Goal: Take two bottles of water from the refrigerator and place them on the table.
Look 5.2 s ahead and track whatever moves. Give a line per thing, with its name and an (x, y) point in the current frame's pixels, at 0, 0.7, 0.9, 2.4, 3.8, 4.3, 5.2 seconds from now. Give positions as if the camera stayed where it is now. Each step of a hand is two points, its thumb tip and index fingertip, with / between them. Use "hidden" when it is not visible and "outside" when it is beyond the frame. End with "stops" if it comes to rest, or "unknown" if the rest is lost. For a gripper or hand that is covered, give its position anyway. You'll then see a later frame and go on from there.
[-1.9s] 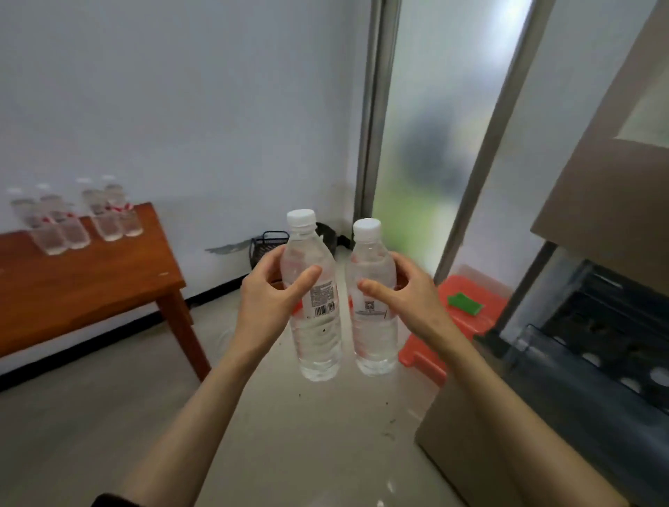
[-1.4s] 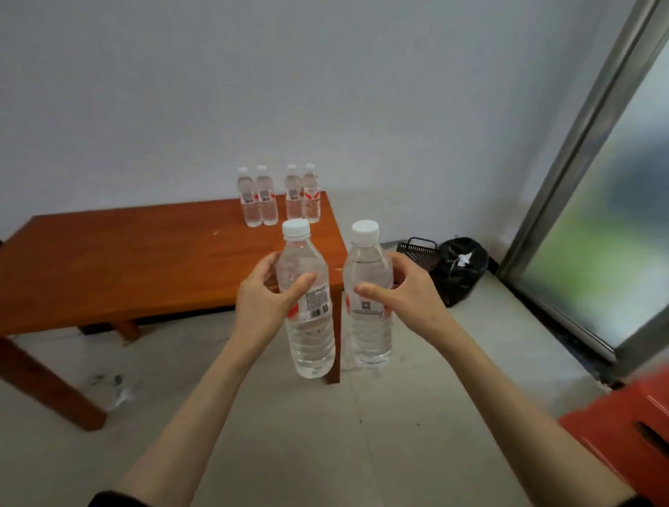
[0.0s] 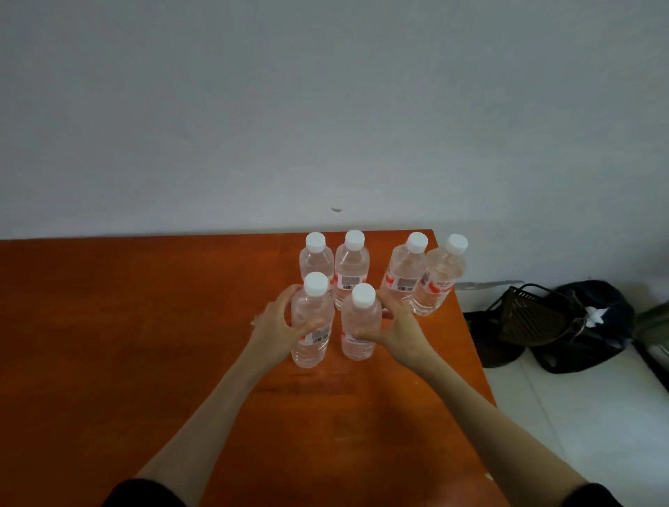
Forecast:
clear water bottle with white cap: (311, 322) (315, 298) (315, 299) hidden hidden hidden hidden
clear water bottle with white cap: (361, 323) (353, 300) (351, 300) hidden hidden hidden hidden
left hand: (330, 316)/(300, 279) (325, 302)/(304, 269) (323, 303)/(299, 273) unknown
right hand: (345, 334)/(363, 291) (346, 309)/(362, 280) (344, 313)/(362, 280) unknown

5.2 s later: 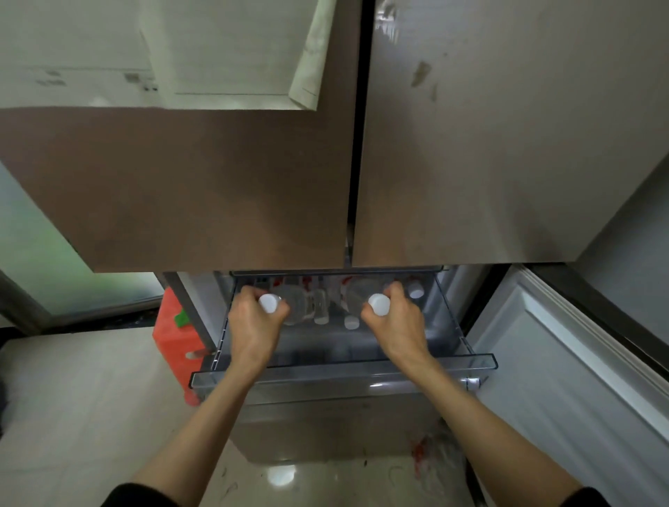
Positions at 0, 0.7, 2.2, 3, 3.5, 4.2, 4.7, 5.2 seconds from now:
clear water bottle with white cap: (287, 303) (283, 329) (241, 319) hidden hidden hidden hidden hidden
clear water bottle with white cap: (366, 298) (328, 332) (306, 323) hidden hidden hidden hidden hidden
left hand: (283, 300)/(267, 297) (285, 301)/(267, 291) (248, 300)/(240, 267) unknown
right hand: (365, 300)/(382, 294) (314, 315)/(333, 304) (297, 319)/(312, 273) unknown

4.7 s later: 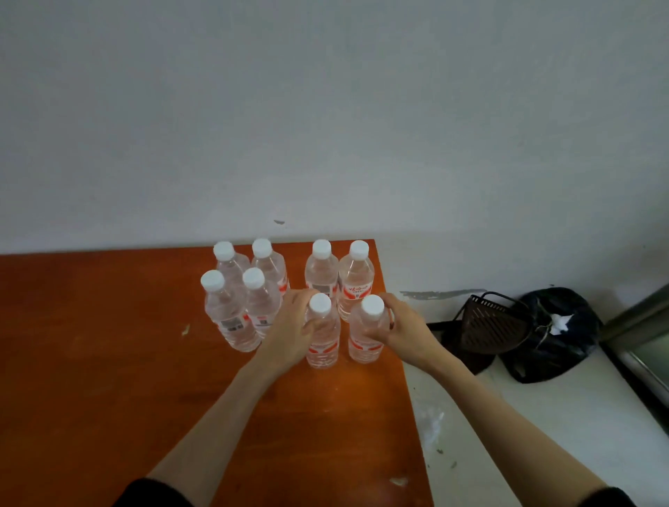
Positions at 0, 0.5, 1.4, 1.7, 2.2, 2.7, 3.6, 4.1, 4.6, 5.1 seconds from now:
clear water bottle with white cap: (322, 331) (326, 315) (319, 305) stops
clear water bottle with white cap: (368, 329) (361, 317) (346, 292) stops
left hand: (327, 314)/(324, 294) (329, 292)/(324, 272) (617, 415)/(586, 288) outside unknown
right hand: (359, 328)/(365, 294) (353, 304)/(362, 276) (636, 438)/outside unknown

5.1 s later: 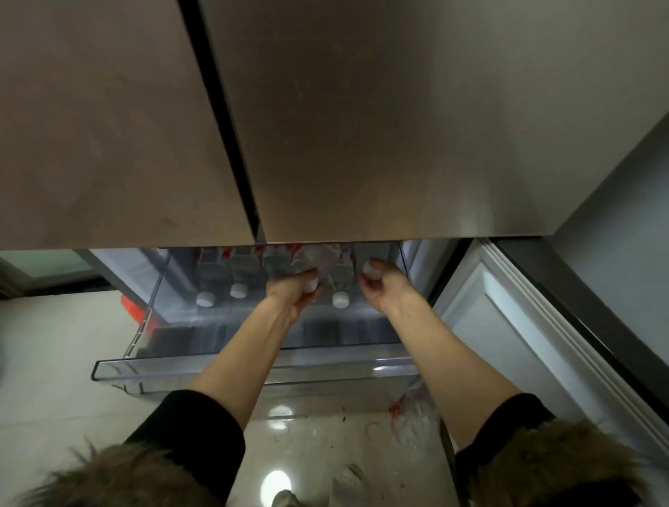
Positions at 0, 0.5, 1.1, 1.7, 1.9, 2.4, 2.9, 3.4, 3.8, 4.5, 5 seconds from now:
clear water bottle with white cap: (316, 263) (284, 284) (210, 321) (229, 316) (233, 315) (231, 312) (157, 317) outside hidden hidden hidden
clear water bottle with white cap: (372, 261) (355, 281) (304, 314) (287, 320) (285, 315) (275, 313) (244, 320) outside hidden hidden hidden
left hand: (320, 273)/(312, 267) (252, 287)/(246, 291) (206, 284)/(190, 282) (233, 307)/(231, 280) (231, 311)/(237, 280) (239, 304)/(234, 282) (158, 317)/(156, 263) outside unknown
right hand: (364, 265)/(368, 261) (355, 285)/(354, 297) (302, 273)/(330, 278) (282, 325)/(290, 284) (280, 324)/(289, 280) (263, 318)/(285, 285) (237, 317)/(263, 254) outside/(75, 436) unknown

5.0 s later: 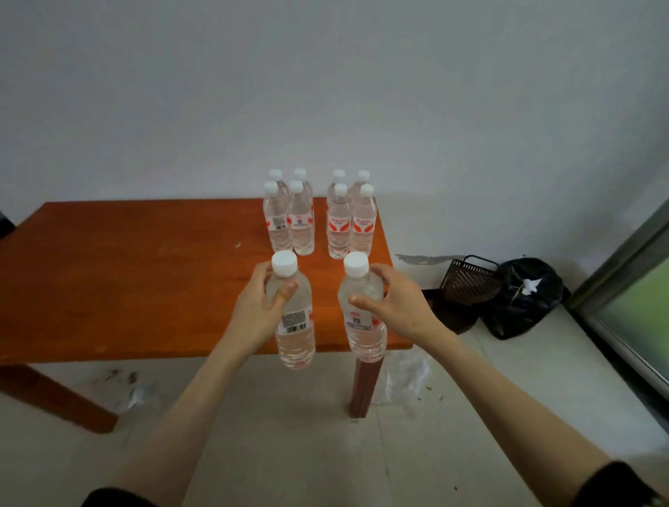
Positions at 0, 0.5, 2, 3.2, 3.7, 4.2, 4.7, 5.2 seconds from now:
clear water bottle with white cap: (292, 312) (273, 248) hidden hidden hidden hidden hidden hidden
clear water bottle with white cap: (363, 308) (306, 235) (286, 204) hidden hidden hidden hidden hidden
left hand: (298, 276)/(283, 255) (279, 230)/(271, 216) (300, 192)/(291, 165) unknown
right hand: (346, 297)/(362, 263) (303, 243)/(314, 224) (315, 209)/(333, 186) unknown

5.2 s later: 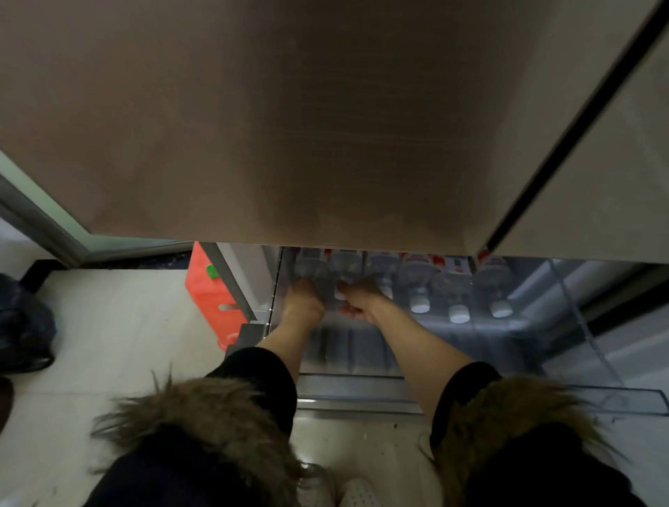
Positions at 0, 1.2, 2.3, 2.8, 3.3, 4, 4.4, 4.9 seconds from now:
clear water bottle with white cap: (308, 268) (319, 297) (303, 327) (312, 315) (304, 319) hidden hidden hidden
clear water bottle with white cap: (345, 271) (381, 308) (356, 327) (361, 320) (361, 325) outside hidden hidden
left hand: (315, 297)/(306, 288) (319, 293)/(296, 286) (320, 335)/(291, 289) (337, 332)/(295, 278) (319, 331)/(290, 275) unknown
right hand: (336, 284)/(337, 297) (387, 313)/(407, 304) (340, 335)/(359, 280) (344, 336)/(366, 290) (341, 340)/(372, 292) unknown

